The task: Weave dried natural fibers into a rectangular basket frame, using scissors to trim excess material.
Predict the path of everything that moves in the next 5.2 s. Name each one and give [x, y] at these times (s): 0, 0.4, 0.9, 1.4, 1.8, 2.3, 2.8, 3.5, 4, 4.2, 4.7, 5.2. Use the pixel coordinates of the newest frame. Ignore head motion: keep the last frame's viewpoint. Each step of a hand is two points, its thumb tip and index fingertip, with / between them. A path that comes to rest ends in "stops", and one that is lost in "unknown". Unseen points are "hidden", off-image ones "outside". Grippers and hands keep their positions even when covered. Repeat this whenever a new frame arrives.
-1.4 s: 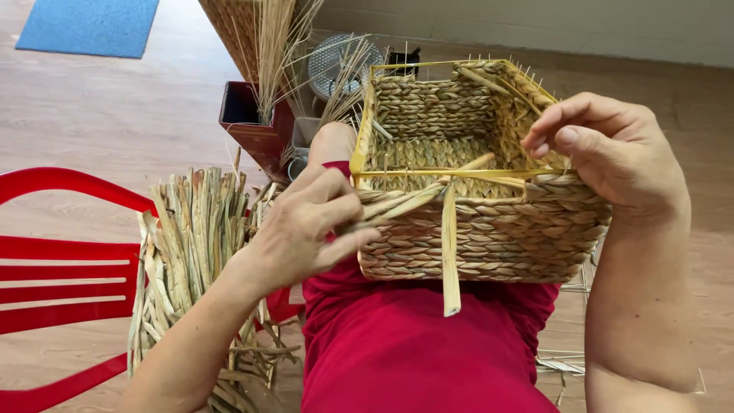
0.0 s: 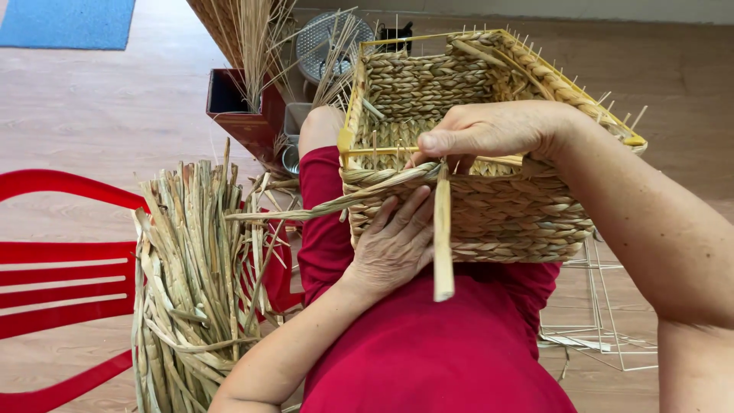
short dried fiber strand: [443, 235] [443, 235] [443, 235] [375, 175] [468, 152] [347, 191] [361, 178] [367, 207] [371, 227] [374, 219] [350, 170] [354, 170]
long dried fiber strand: [327, 208] [327, 208] [327, 208] [327, 208] [283, 208] [251, 226] [251, 226] [203, 102] [238, 183] [290, 186] [208, 186] [239, 191]
left hand: [445, 245]/[442, 204] [494, 264]/[507, 212] [408, 239]/[415, 225] [409, 193]/[415, 172] [421, 176]/[413, 161] [389, 199]/[375, 173] [379, 218]/[374, 187] [394, 182]/[393, 147] [367, 196]/[352, 169] [335, 187]/[326, 174] [332, 184]/[336, 149] [369, 197]/[371, 183]
right hand: [427, 144]/[413, 171] [462, 132]/[464, 175] [487, 105]/[472, 101] [433, 183]/[424, 165] [447, 175]/[445, 161] [427, 180]/[411, 163] [467, 166]/[465, 153] [415, 180]/[413, 163] [399, 183]/[389, 167] [406, 163]/[404, 157] [383, 182]/[377, 162] [386, 167]/[380, 155]

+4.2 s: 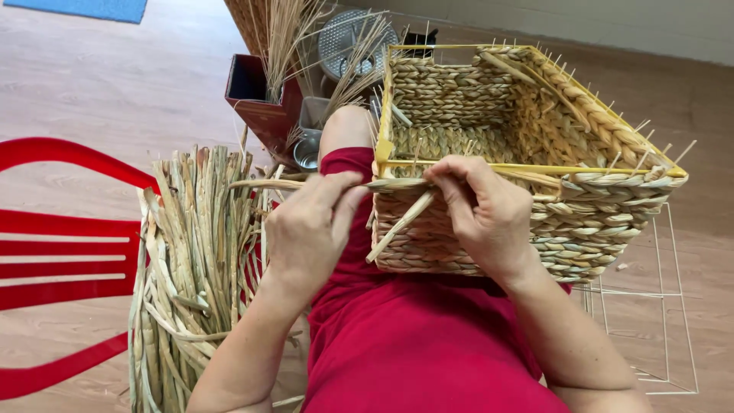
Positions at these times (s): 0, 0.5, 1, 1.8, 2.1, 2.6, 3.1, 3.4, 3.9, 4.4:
rectangular woven basket: [510, 164] [505, 169] [498, 165] [470, 154] [470, 151] [468, 153] [469, 153] [469, 151] [471, 155] [468, 159]
short dried fiber strand: [401, 225] [384, 174] stops
long dried fiber strand: [327, 184] [248, 176] [268, 184] [343, 216] stops
left hand: [365, 189]/[357, 175] [366, 186]/[376, 152] [401, 202]/[405, 189] [214, 182]/[212, 175] [188, 215]/[169, 219] [177, 212]/[176, 211] [173, 202]/[169, 204] [140, 185]/[117, 181] [198, 215]/[194, 206] [216, 208]/[200, 208]
right hand: [440, 173]/[439, 166] [413, 189]/[412, 169] [416, 174]/[413, 162] [522, 175]/[519, 170] [522, 179]/[518, 177] [509, 182]/[509, 182] [509, 182]/[509, 181] [507, 183]/[507, 178] [507, 184]/[506, 177] [502, 185]/[500, 179]

